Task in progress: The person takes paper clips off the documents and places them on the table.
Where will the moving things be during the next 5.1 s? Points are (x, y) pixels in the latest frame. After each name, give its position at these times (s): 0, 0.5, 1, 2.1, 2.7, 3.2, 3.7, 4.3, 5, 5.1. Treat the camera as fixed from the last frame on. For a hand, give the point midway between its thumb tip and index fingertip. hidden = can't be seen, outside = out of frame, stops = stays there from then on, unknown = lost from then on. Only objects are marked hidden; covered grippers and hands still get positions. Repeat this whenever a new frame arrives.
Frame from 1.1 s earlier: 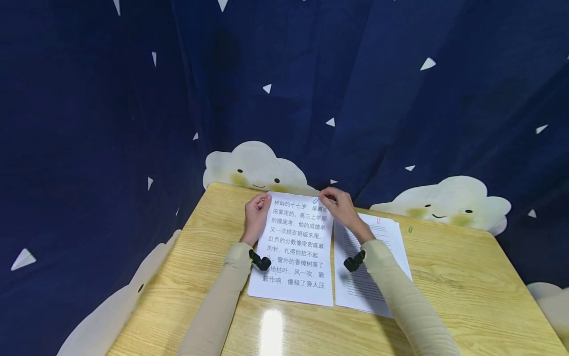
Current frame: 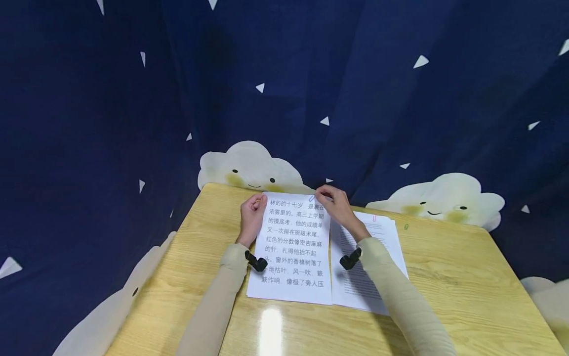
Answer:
blue paper clip: (311, 199) (310, 197) (311, 198) (320, 197) (332, 199) (346, 200) (366, 203) (386, 208) (404, 216) (406, 217)
right hand: (318, 195) (316, 193) (317, 194) (326, 194) (340, 196) (352, 198) (372, 201) (393, 207) (410, 215) (411, 215)

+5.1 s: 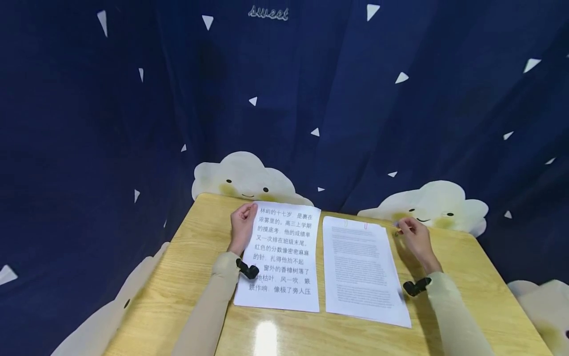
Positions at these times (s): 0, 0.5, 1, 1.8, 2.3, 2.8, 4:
blue paper clip: (396, 224) (404, 232) (403, 235) stops
left hand: (261, 205) (260, 205) (261, 205) (262, 205) (263, 204) (264, 205) (319, 214)
right hand: (401, 222) (409, 229) (408, 233) (414, 232) (416, 235) (418, 238) (414, 240)

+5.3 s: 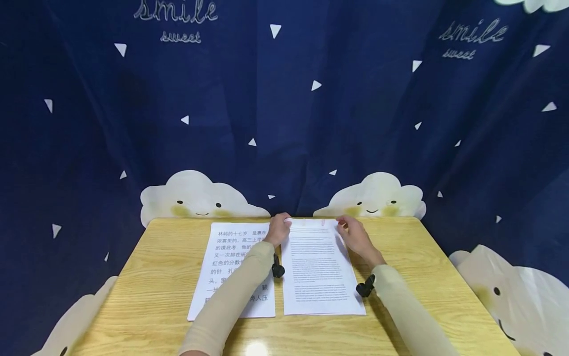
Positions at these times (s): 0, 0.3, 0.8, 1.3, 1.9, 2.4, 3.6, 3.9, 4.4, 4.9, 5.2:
yellow paper clip: (305, 223) (305, 223) (308, 220) (308, 221) (308, 220) (308, 218) (309, 216) (309, 216) (309, 216) (310, 214) (314, 213)
right hand: (340, 223) (326, 217) (311, 217) (311, 217) (312, 216) (311, 215) (311, 214) (312, 214) (312, 213) (314, 212) (319, 210)

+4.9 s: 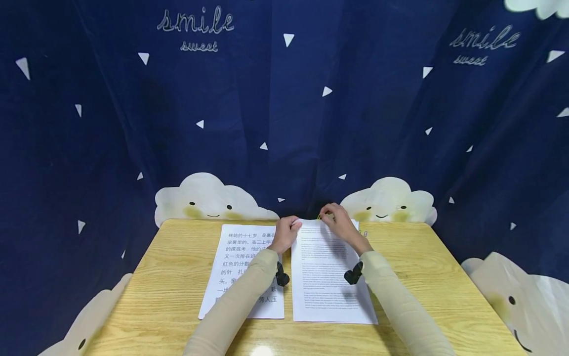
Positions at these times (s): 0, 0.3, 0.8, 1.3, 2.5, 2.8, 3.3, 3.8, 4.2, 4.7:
yellow paper clip: (319, 218) (323, 217) (335, 217) (350, 219) (367, 236) (366, 238) (366, 239) hidden hidden hidden
right hand: (323, 216) (328, 214) (339, 212) (353, 215) (366, 237) (365, 238) (364, 239) (364, 231) (358, 218) (343, 220)

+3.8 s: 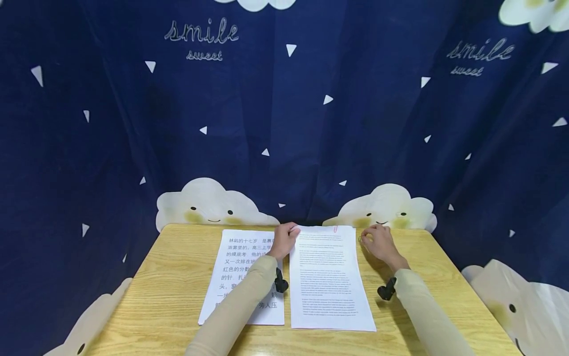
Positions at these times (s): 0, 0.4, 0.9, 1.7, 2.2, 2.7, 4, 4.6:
red paper clip: (336, 229) (336, 229) (338, 230) (339, 230) (340, 229) (339, 230) (366, 232) (369, 243)
right hand: (364, 237) (359, 225) (344, 226) (344, 227) (344, 226) (344, 225) (367, 232) (370, 245)

